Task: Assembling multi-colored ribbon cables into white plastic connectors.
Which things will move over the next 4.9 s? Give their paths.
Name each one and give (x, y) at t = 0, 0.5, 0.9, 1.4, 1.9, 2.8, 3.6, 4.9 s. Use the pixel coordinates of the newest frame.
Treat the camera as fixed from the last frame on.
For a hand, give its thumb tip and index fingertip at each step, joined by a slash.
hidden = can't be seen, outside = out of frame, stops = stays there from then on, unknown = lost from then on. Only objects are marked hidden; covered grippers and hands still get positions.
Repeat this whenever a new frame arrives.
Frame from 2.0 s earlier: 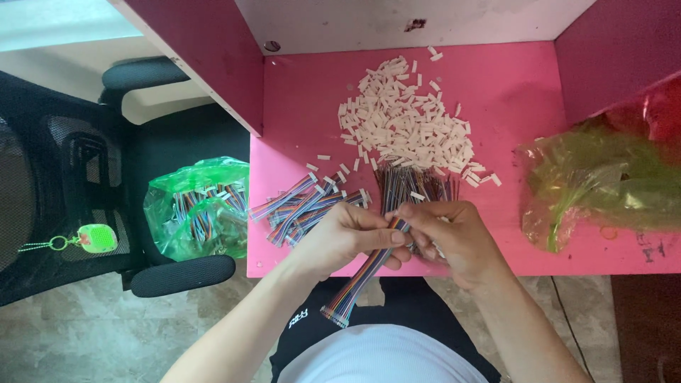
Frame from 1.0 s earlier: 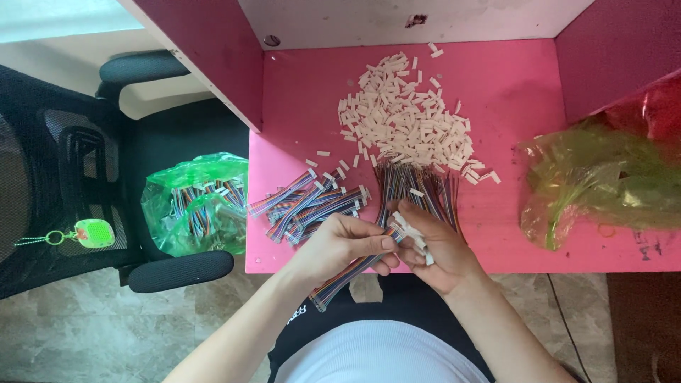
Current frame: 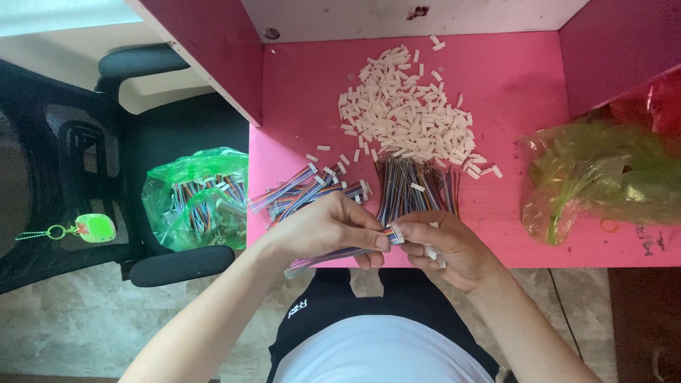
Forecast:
multi-colored ribbon cable: (340, 251) (343, 252) (339, 251) (344, 251) (350, 241) (328, 215) stops
multi-colored ribbon cable: hidden hidden hidden hidden hidden hidden (374, 193) (372, 266)
handful of white plastic connectors: (433, 252) (445, 254) (444, 253) (428, 233) (428, 231) (459, 226) (420, 267) (438, 246)
white plastic connector: (398, 233) (403, 233) (400, 234) (394, 232) (396, 229) hidden (364, 201) (364, 201)
left hand: (383, 242)/(386, 249) (385, 244)/(386, 252) (381, 242)/(381, 251) (382, 242)/(377, 249) (382, 238)/(378, 249) (358, 206)/(357, 196) (389, 238)/(397, 237) (400, 237)/(407, 240)
right hand: (409, 226)/(396, 229) (415, 232)/(402, 227) (411, 234)/(399, 228) (397, 236)/(394, 229) (398, 234)/(394, 227) (460, 189)/(438, 200) (395, 243)/(393, 250) (412, 203)/(397, 219)

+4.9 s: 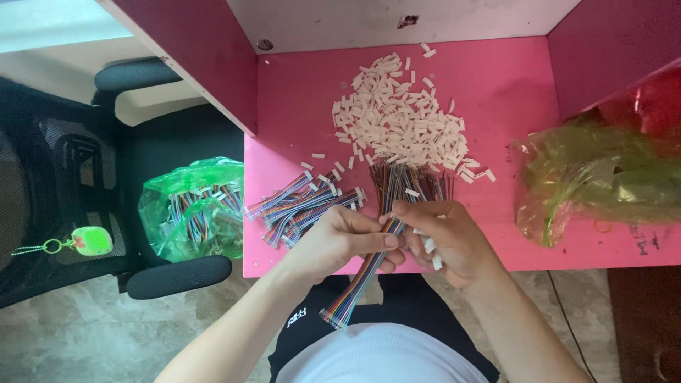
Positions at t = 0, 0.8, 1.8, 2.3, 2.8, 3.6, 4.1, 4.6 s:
multi-colored ribbon cable: (365, 270) (357, 274) (354, 272) (350, 271) (354, 272) (358, 270) (355, 266) (341, 265)
handful of white plastic connectors: (430, 248) (426, 252) (427, 260) (423, 261) (421, 258) (426, 246) (428, 257) (441, 261)
white plastic connector: hidden hidden hidden hidden hidden hidden (391, 227) (399, 240)
left hand: (391, 240)/(399, 244) (387, 240)/(395, 244) (385, 238)/(390, 243) (386, 232)/(395, 239) (385, 234)/(398, 238) (389, 247)/(401, 250) (387, 240)/(396, 246) (381, 248)/(384, 260)
right hand: (403, 206)/(389, 222) (409, 205)/(400, 228) (412, 208)/(406, 236) (407, 212)/(384, 227) (404, 214)/(392, 232) (418, 222)/(396, 217) (407, 224)/(378, 217) (412, 238)/(400, 232)

